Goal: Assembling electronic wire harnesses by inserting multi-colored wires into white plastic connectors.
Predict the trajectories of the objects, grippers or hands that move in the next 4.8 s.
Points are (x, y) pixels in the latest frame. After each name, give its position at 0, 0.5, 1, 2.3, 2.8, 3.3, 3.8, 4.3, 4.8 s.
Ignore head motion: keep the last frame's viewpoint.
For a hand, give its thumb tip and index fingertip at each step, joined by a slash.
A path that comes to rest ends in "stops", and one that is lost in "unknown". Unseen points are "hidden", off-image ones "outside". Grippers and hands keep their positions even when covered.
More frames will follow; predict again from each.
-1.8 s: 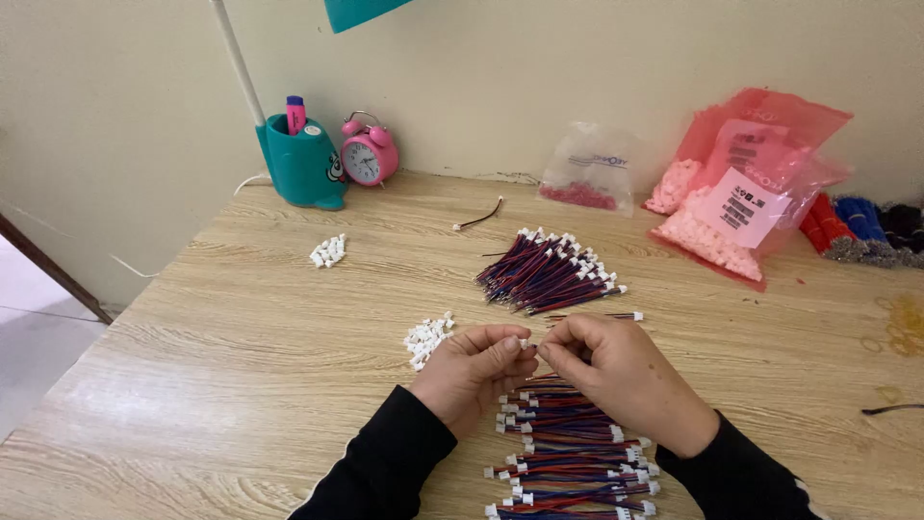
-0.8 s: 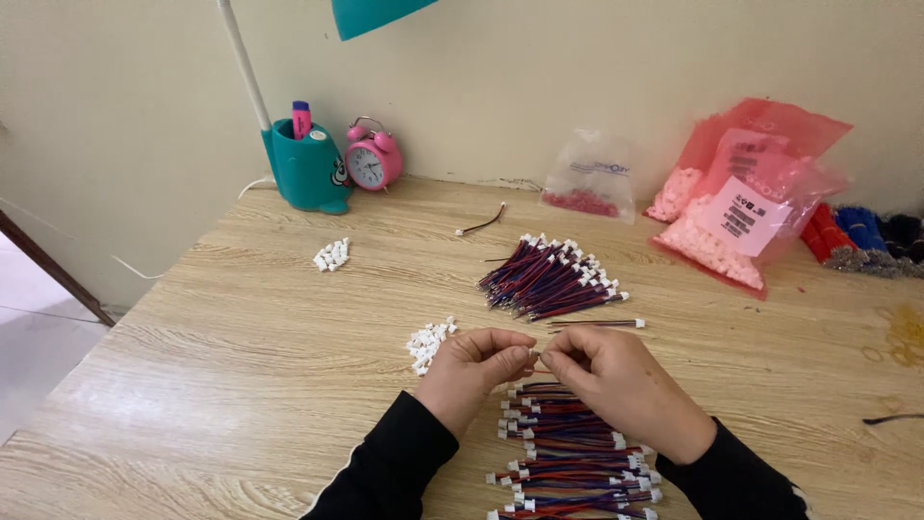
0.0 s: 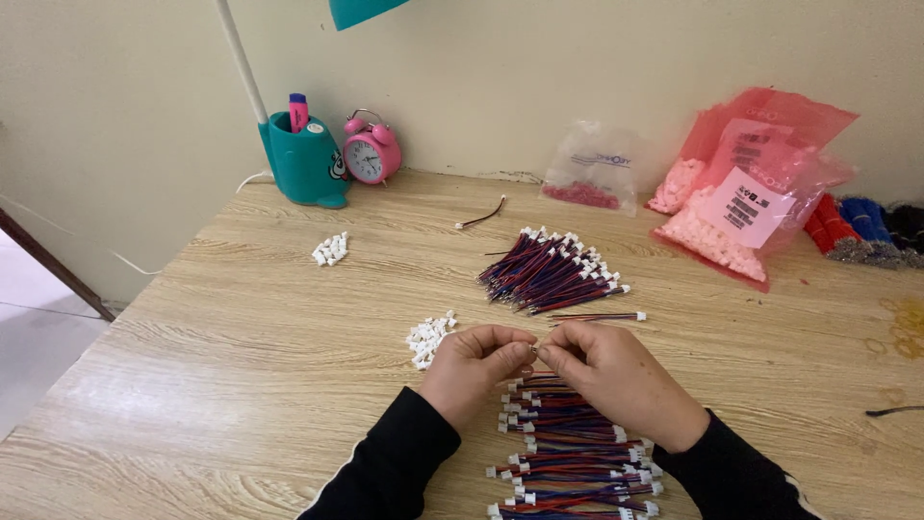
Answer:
white plastic connector: (534, 347) (529, 344) (517, 336) stops
left hand: (528, 348)/(531, 343) (526, 347)/(531, 342) (511, 336)/(514, 329) (512, 338)/(514, 316) stops
right hand: (541, 349)/(551, 369) (536, 347)/(545, 363) (531, 355)/(533, 358) (541, 338)/(549, 346) (536, 343)/(543, 343) (543, 345)/(551, 352) stops

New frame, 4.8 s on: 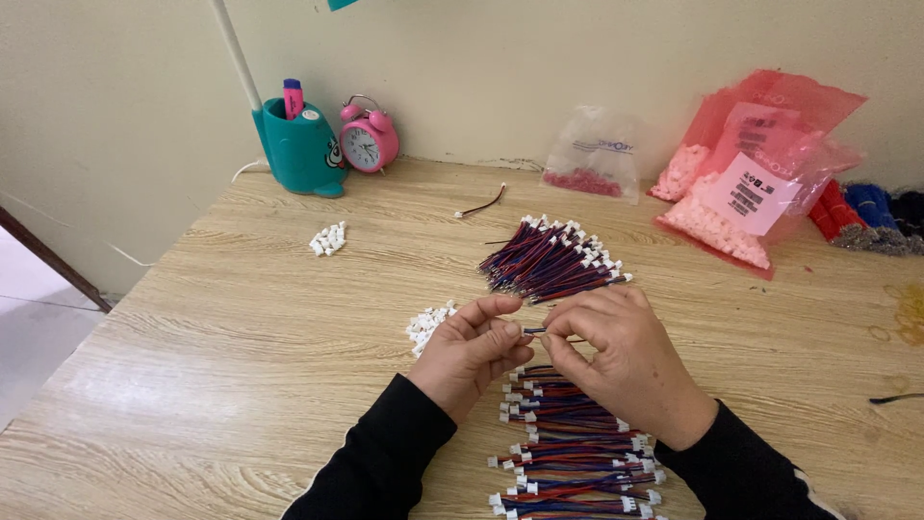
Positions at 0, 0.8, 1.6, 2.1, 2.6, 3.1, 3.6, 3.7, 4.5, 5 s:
multi-colored wire harness: (543, 332) (551, 335) (540, 332) (567, 368) stops
multi-colored wire harness: (640, 303) (640, 303) (640, 303) (601, 303) (601, 294) (559, 329) (549, 330) (549, 331) (541, 341) (546, 329)
left hand: (514, 329)/(516, 305) (519, 336)/(520, 311) (516, 333)/(518, 315) (543, 360)/(548, 356) (542, 336)/(548, 308) (549, 341)/(559, 332) (540, 338)/(550, 339) (541, 338)/(548, 342) (529, 343)/(532, 356) (527, 332)/(530, 331)
right hand: (548, 335)/(557, 347) (551, 337)/(561, 348) (534, 337)/(544, 341) (626, 312)/(624, 292) (615, 304)/(607, 297) (553, 334)/(544, 311) (559, 333)/(547, 329) (559, 335)/(552, 333) (545, 344)/(549, 349) (557, 327)/(567, 344)

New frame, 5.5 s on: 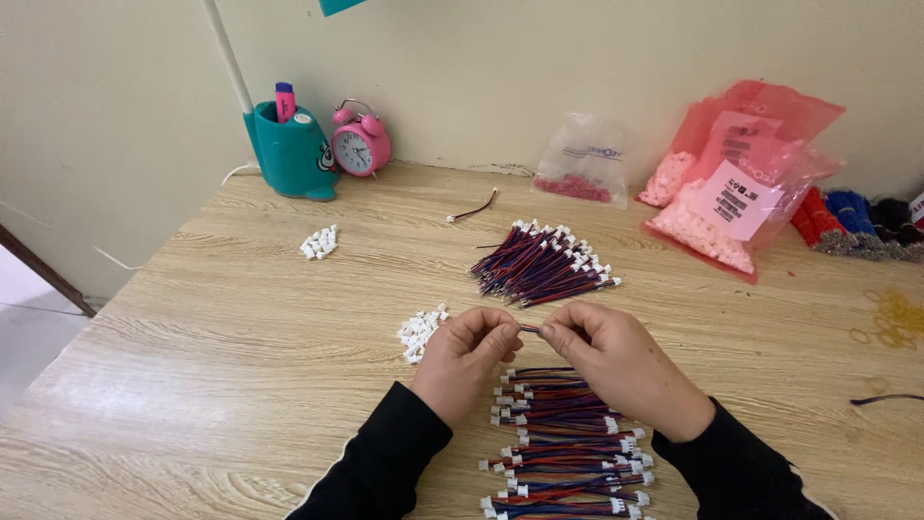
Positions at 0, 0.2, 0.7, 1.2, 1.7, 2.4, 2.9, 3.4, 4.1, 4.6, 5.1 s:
left hand: (512, 327)/(514, 334) (516, 327)/(515, 336) (518, 329)/(524, 338) (508, 319)/(519, 333) (530, 348)/(528, 354) (519, 333)/(520, 337) (497, 315)/(512, 316) (515, 330)/(518, 337) stops
right hand: (541, 327)/(554, 350) (543, 325)/(555, 346) (538, 329)/(544, 346) (538, 330)/(551, 354) (544, 324)/(543, 332) (538, 332)/(542, 348) (541, 329)/(547, 348) (533, 336)/(542, 353) stops

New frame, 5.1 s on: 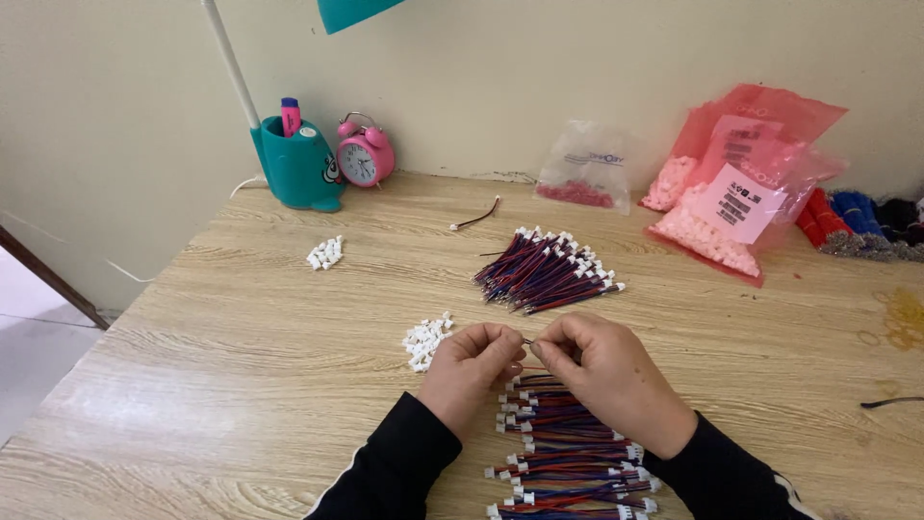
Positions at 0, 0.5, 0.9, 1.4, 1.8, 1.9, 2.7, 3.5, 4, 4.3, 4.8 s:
left hand: (519, 334)/(518, 347) (514, 333)/(519, 343) (520, 340)/(520, 345) (423, 297)/(422, 289) (475, 341)/(448, 313) (478, 340)/(451, 317) (479, 332)/(468, 330) (512, 338)/(528, 338) stops

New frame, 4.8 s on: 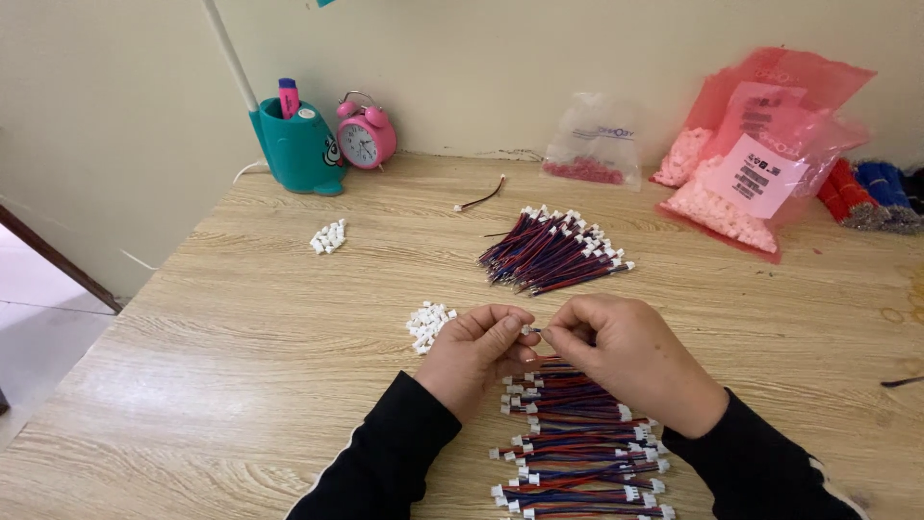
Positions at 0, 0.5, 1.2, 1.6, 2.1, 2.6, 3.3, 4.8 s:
multi-colored wire harness: (541, 332) (537, 333) (525, 331) (536, 331) (535, 331) (534, 332) (560, 369) (560, 369)
multi-colored wire harness: hidden hidden hidden hidden hidden hidden (582, 281) (534, 331)
left hand: (516, 318)/(528, 318) (521, 325)/(529, 325) (511, 313)/(515, 316) (518, 318)/(524, 320) (519, 317)/(524, 322) (514, 318)/(522, 323) (531, 336)/(535, 344) (549, 339)/(546, 319)
right hand: (550, 332)/(553, 338) (543, 336)/(556, 346) (525, 348)/(526, 344) (551, 339)/(557, 339) (547, 333)/(556, 340) (544, 332)/(555, 338) (633, 276)/(630, 265) (556, 336)/(543, 295)

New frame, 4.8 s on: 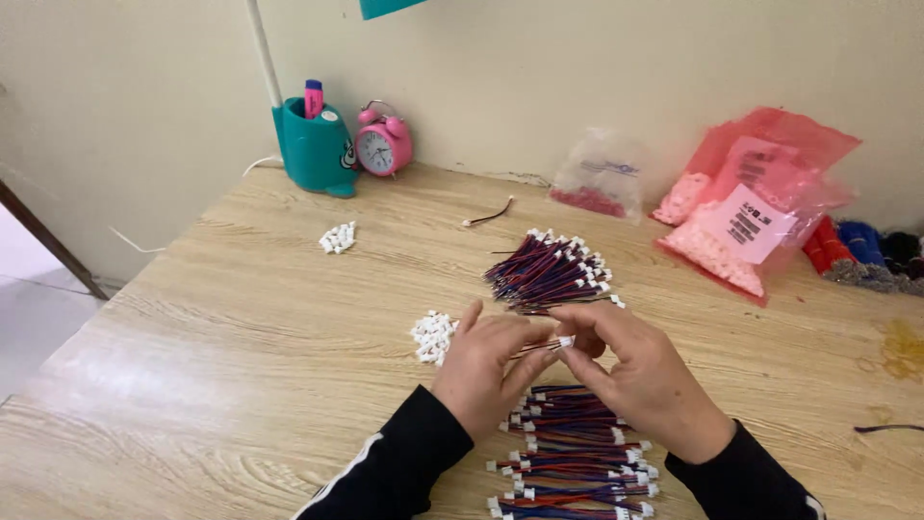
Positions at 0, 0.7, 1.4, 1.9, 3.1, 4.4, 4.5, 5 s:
multi-colored wire harness: (541, 347) (566, 330) (547, 337) (548, 343) (547, 334) (556, 342) (556, 341) (558, 328)
left hand: (556, 356)/(553, 337) (518, 342)/(521, 342) (529, 338)/(532, 341) (536, 343)/(538, 341) (532, 333)/(534, 336) (512, 320)/(515, 328) (504, 315)/(511, 323) (500, 305)/(481, 287)
right hand: (563, 354)/(554, 313) (588, 336)/(584, 296) (556, 344)/(563, 365) (549, 348)/(562, 373) (551, 341)/(561, 370) (577, 340)/(556, 350) (576, 345)/(559, 349) (587, 341)/(579, 321)

